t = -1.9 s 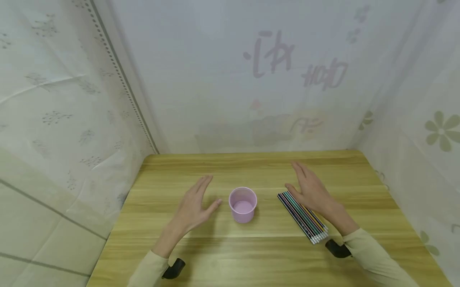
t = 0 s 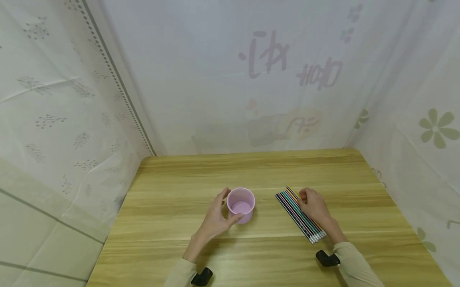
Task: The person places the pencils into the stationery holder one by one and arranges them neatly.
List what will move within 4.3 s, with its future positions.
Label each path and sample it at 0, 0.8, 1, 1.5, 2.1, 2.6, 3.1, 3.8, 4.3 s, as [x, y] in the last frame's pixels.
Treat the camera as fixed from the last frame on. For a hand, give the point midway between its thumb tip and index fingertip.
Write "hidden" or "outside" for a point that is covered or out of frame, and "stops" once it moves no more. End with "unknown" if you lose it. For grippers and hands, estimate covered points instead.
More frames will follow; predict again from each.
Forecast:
yellow pencil: hidden [307, 208] [307, 204] [300, 194] [283, 173] [264, 162] [252, 168] [243, 183] [241, 190]
right hand: [296, 199] [295, 198] [296, 195] [291, 184] [275, 165] [258, 156] [248, 161] [237, 174] [234, 182]

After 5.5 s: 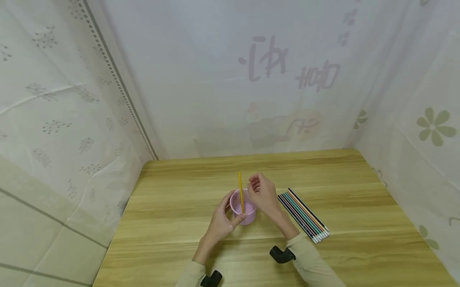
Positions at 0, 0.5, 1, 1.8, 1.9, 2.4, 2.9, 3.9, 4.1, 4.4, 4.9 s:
black and silver striped pencil: [308, 209] [308, 209] [308, 209] [308, 209] [308, 209] [308, 209] [308, 209] [308, 196] [306, 192] [301, 185] [291, 178]
right hand: [245, 185] [262, 180] [277, 179] [295, 185] [296, 186] [297, 194] [299, 198] [300, 188] [299, 184] [295, 177] [288, 169]

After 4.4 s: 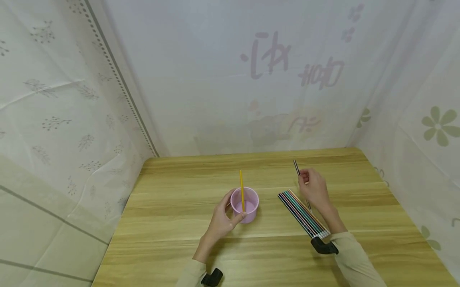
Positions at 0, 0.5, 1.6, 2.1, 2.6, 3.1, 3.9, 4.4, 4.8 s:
black and silver striped pencil: [303, 184] [292, 177] [261, 166] [252, 175] [248, 186] [245, 191] stops
right hand: [297, 176] [290, 168] [259, 158] [249, 167] [244, 178] [242, 183] [258, 175] [273, 175] [284, 177]

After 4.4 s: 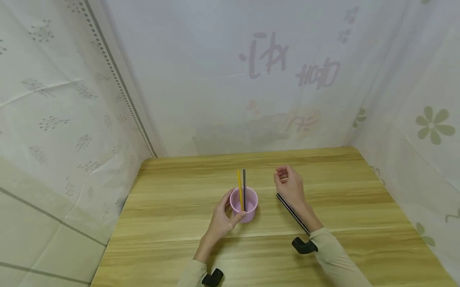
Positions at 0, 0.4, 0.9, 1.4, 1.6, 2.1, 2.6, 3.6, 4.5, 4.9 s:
orange-yellow pencil: [307, 209] [307, 209] [307, 209] [307, 209] [307, 209] [307, 209] [307, 209] [306, 208] [294, 194] [284, 186]
right hand: [272, 174] [282, 176] [290, 180] [294, 186] [295, 189] [295, 196] [295, 197] [291, 197] [283, 180] [275, 172]

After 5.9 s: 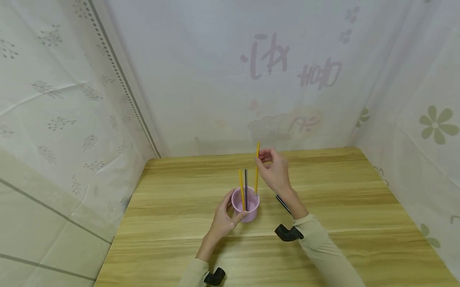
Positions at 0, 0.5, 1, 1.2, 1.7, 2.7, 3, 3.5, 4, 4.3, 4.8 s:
orange-yellow pencil: [257, 169] [253, 178] [251, 184] [251, 187] stops
right hand: [253, 157] [249, 165] [247, 173] [247, 175] [250, 174] [281, 178] [286, 183] [289, 191] [292, 198] [292, 198] [290, 192]

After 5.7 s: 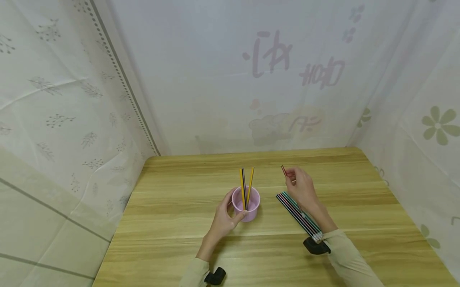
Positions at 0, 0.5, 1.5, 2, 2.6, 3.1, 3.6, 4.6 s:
red and black striped pencil: [295, 190] [283, 182] [261, 171] [256, 183] [250, 189] stops
right hand: [283, 176] [277, 167] [259, 160] [255, 169] [251, 177] [261, 174] [276, 174] [290, 190]

